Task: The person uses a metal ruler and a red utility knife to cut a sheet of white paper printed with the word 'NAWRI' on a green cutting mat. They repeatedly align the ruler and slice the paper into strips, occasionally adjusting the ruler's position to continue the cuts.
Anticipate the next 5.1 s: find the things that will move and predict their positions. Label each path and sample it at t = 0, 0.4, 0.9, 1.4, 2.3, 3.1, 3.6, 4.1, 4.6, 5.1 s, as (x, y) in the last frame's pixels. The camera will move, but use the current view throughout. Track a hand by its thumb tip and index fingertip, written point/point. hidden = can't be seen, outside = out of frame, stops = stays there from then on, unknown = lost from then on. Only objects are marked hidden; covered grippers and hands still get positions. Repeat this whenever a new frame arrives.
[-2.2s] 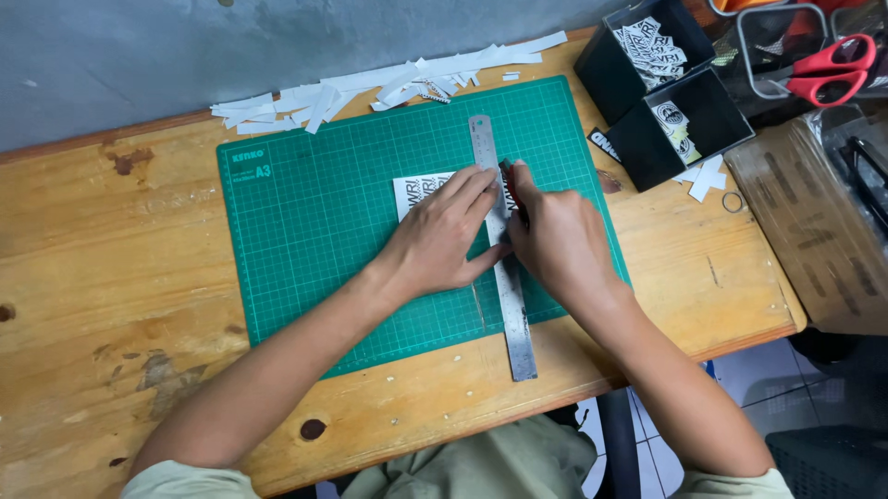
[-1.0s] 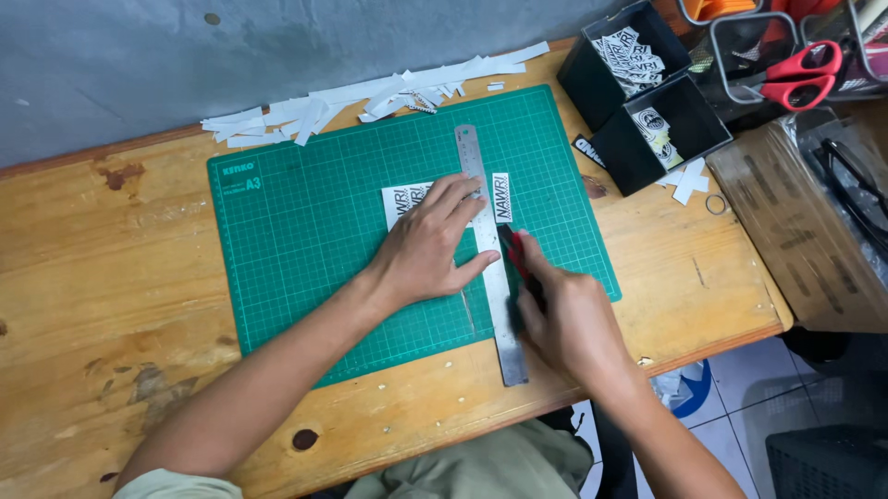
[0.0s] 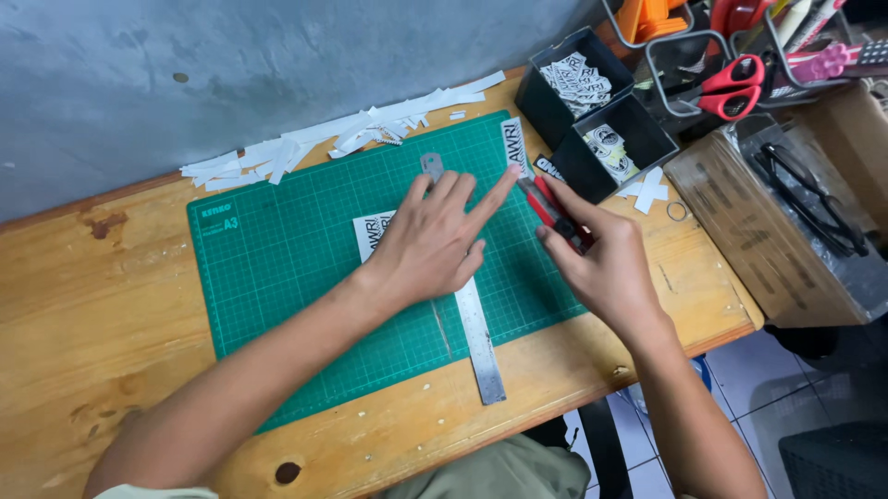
red utility knife: (556, 216) (606, 131) (566, 180) (521, 194) (499, 212) stops
white sheet printed with rows of NAWRI: (386, 231) (386, 231) (425, 233) (433, 221) (426, 226) stops
small white NAWRI strip: (515, 148) (584, 82) hidden hidden hidden hidden hidden hidden hidden hidden
left hand: (481, 241)/(521, 168) (534, 168)/(586, 84) (426, 226)/(450, 184) (460, 236)/(467, 182) (469, 262)/(455, 202) (474, 262)/(455, 203) (475, 261)/(454, 203) (475, 261)/(455, 202) (473, 262)/(454, 202) (472, 262)/(455, 217)
right hand: (546, 235)/(547, 181) (598, 151)/(603, 105) (554, 198)/(559, 149) (513, 210)/(513, 164) (497, 229)/(489, 183) (498, 229)/(490, 185) (498, 230)/(491, 186) stops

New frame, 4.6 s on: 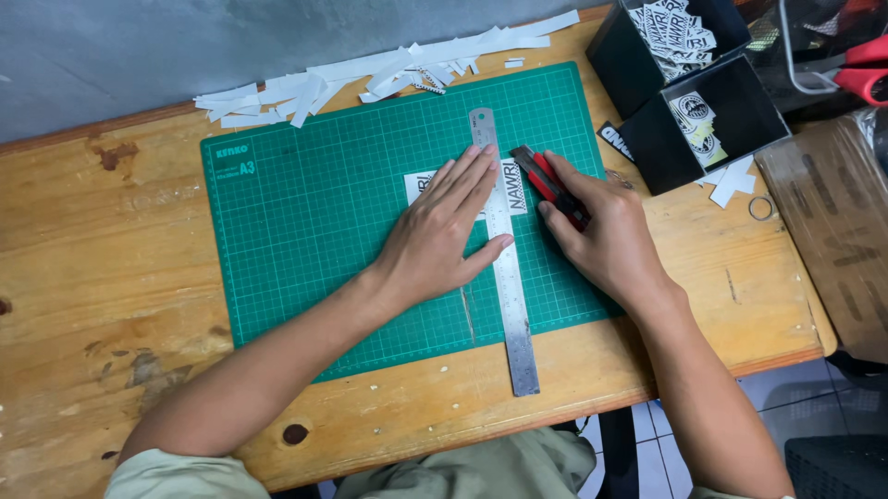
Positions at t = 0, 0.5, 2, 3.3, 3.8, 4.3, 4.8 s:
red utility knife: (549, 189) (553, 190) (565, 251) (562, 216) (531, 189) (524, 189) (539, 202)
white sheet printed with rows of NAWRI: (465, 193) (464, 194) (441, 187) stops
left hand: (512, 239)/(499, 168) (510, 239)/(497, 185) (506, 239)/(494, 191) (505, 233)/(517, 182) (507, 238)/(500, 180) stops
right hand: (546, 210)/(547, 154) (549, 207)/(551, 156) (565, 282)/(566, 221) (550, 234)/(543, 183) (537, 213)/(531, 161) (532, 217)/(528, 163) (542, 228)/(537, 173)

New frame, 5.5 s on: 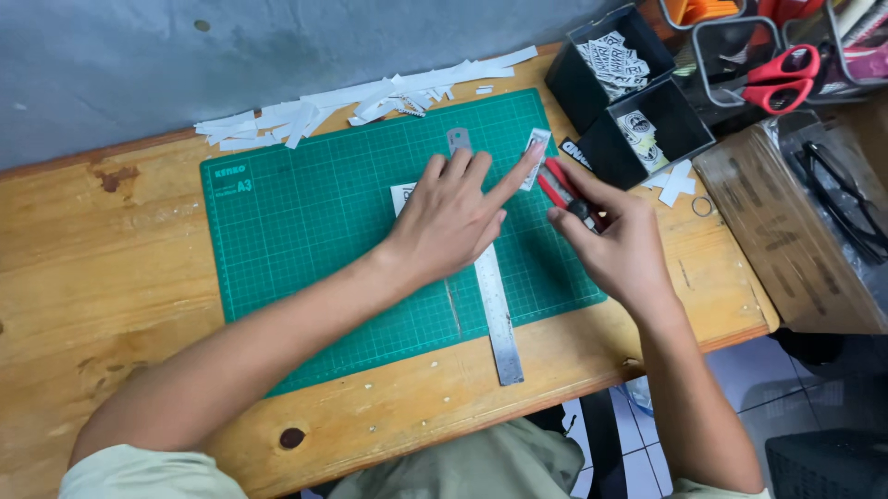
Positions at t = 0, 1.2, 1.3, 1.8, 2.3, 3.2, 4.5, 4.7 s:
red utility knife: (569, 195) (537, 192) (538, 192) (528, 200) (521, 201) stops
white sheet printed with rows of NAWRI: (405, 198) (435, 207) (445, 203) (449, 201) stops
left hand: (502, 211)/(543, 148) (472, 249)/(453, 182) (479, 242)/(462, 175) (487, 253)/(468, 188) (485, 250)/(472, 183) stops
right hand: (553, 212)/(561, 159) (532, 211)/(531, 165) (531, 211)/(533, 164) (525, 218)/(525, 170) (518, 220)/(516, 172) stops

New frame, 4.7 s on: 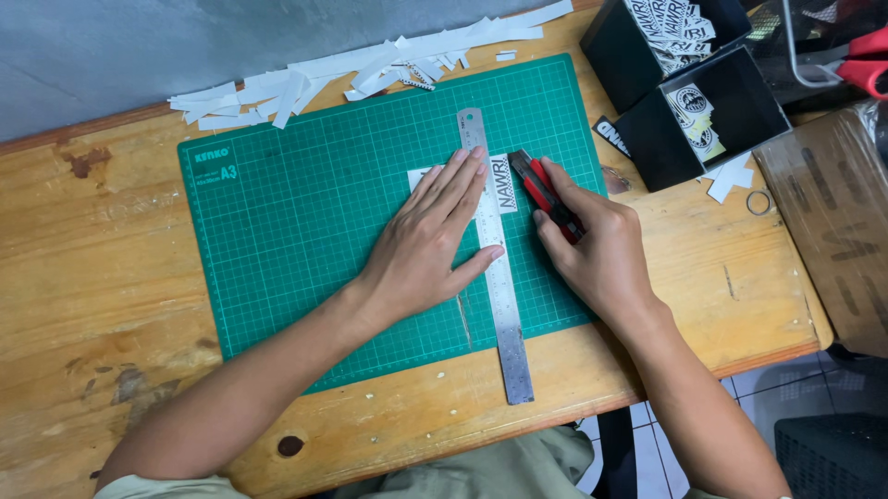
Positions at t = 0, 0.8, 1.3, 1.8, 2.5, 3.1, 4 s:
red utility knife: (545, 195) (540, 198) (515, 190) (511, 226) (665, 311) (621, 310) (609, 305)
white sheet printed with rows of NAWRI: (461, 190) (456, 197) (435, 201) (428, 199) (476, 221) stops
small white NAWRI strip: hidden hidden hidden (500, 183) (500, 183) (563, 263) (553, 252)
left hand: (504, 250)/(488, 169) (506, 251)/(487, 189) (500, 253)/(486, 191) (498, 252)/(485, 193) (545, 340)/(567, 292) (550, 316)/(577, 272) (518, 290)/(559, 253)
right hand: (542, 218)/(543, 164) (537, 219)/(540, 162) (521, 214)/(517, 162) (538, 283)/(520, 219) (650, 325)/(669, 270) (612, 329)/(609, 274) (600, 325)/(594, 270)

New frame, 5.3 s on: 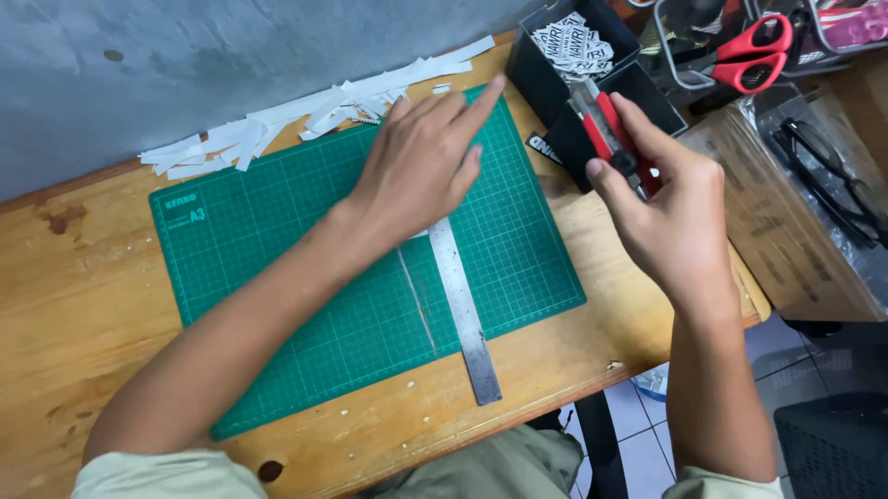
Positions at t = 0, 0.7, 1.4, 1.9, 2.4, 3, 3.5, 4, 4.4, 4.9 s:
metal ruler: (451, 270) (436, 284) stops
red utility knife: (610, 137) (478, 195) (471, 204) (472, 205) (474, 205) (473, 206) (473, 205) (473, 205) (473, 206) (456, 213)
white sheet printed with rows of NAWRI: (419, 233) (389, 224) (395, 207) (395, 204) (396, 205) (397, 207) (397, 209) (400, 209) (399, 210) (392, 215)
left hand: (476, 150)/(501, 81) (442, 267)/(420, 193) (444, 273)/(416, 192) (446, 272)/(414, 191) (448, 270)/(415, 190) (447, 270)/(418, 191) (447, 269)/(418, 190) (446, 269)/(417, 190) (447, 268)/(418, 192) (446, 270)/(419, 204)
right hand: (597, 164)/(612, 96) (470, 215)/(471, 162) (472, 226)/(468, 173) (472, 227)/(467, 176) (474, 226)/(469, 175) (471, 226)/(468, 175) (470, 226)/(467, 175) (471, 226)/(468, 175) (471, 227)/(466, 176) (459, 233)/(452, 183)

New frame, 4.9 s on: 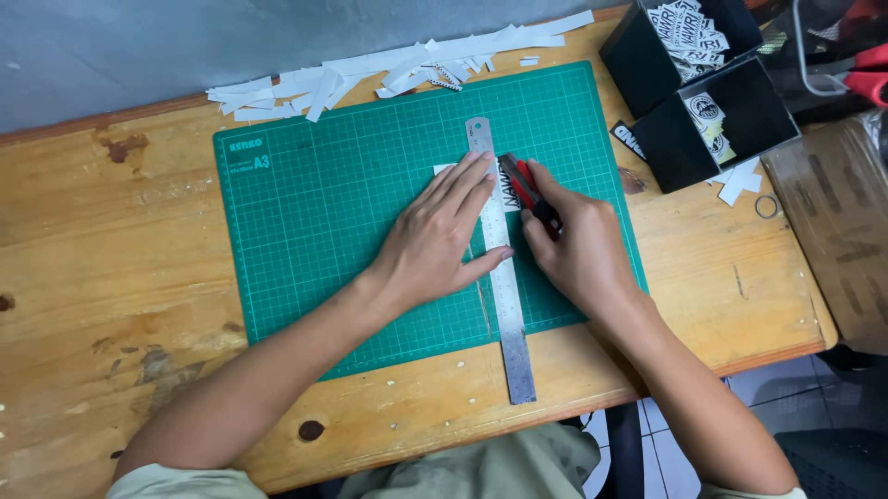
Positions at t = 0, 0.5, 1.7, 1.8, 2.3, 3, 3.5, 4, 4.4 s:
red utility knife: (530, 195) (512, 182) (565, 212) (563, 212) (572, 208) (743, 107) (642, 158) (595, 169) (583, 174)
white sheet printed with rows of NAWRI: (476, 189) (459, 191) (467, 193) (466, 194) (464, 181) (464, 181) (469, 193) (510, 184) (512, 182)
small white NAWRI strip: hidden (507, 187) (508, 184) (507, 182) (519, 171) (696, 44) hidden hidden hidden
left hand: (512, 254)/(494, 181) (504, 252)/(491, 182) (505, 252)/(504, 187) (507, 251)/(506, 185) (509, 250)/(523, 176) (627, 124)/(700, 36) (462, 193)/(485, 134) (494, 190)/(518, 130) (525, 229)/(514, 168)
right hand: (530, 217)/(530, 163) (521, 216)/(514, 160) (563, 232)/(551, 183) (563, 233)/(551, 185) (559, 228)/(552, 174) (732, 132)/(741, 75) (632, 180)/(643, 117) (584, 189)/(591, 136) (572, 196)/(578, 142)

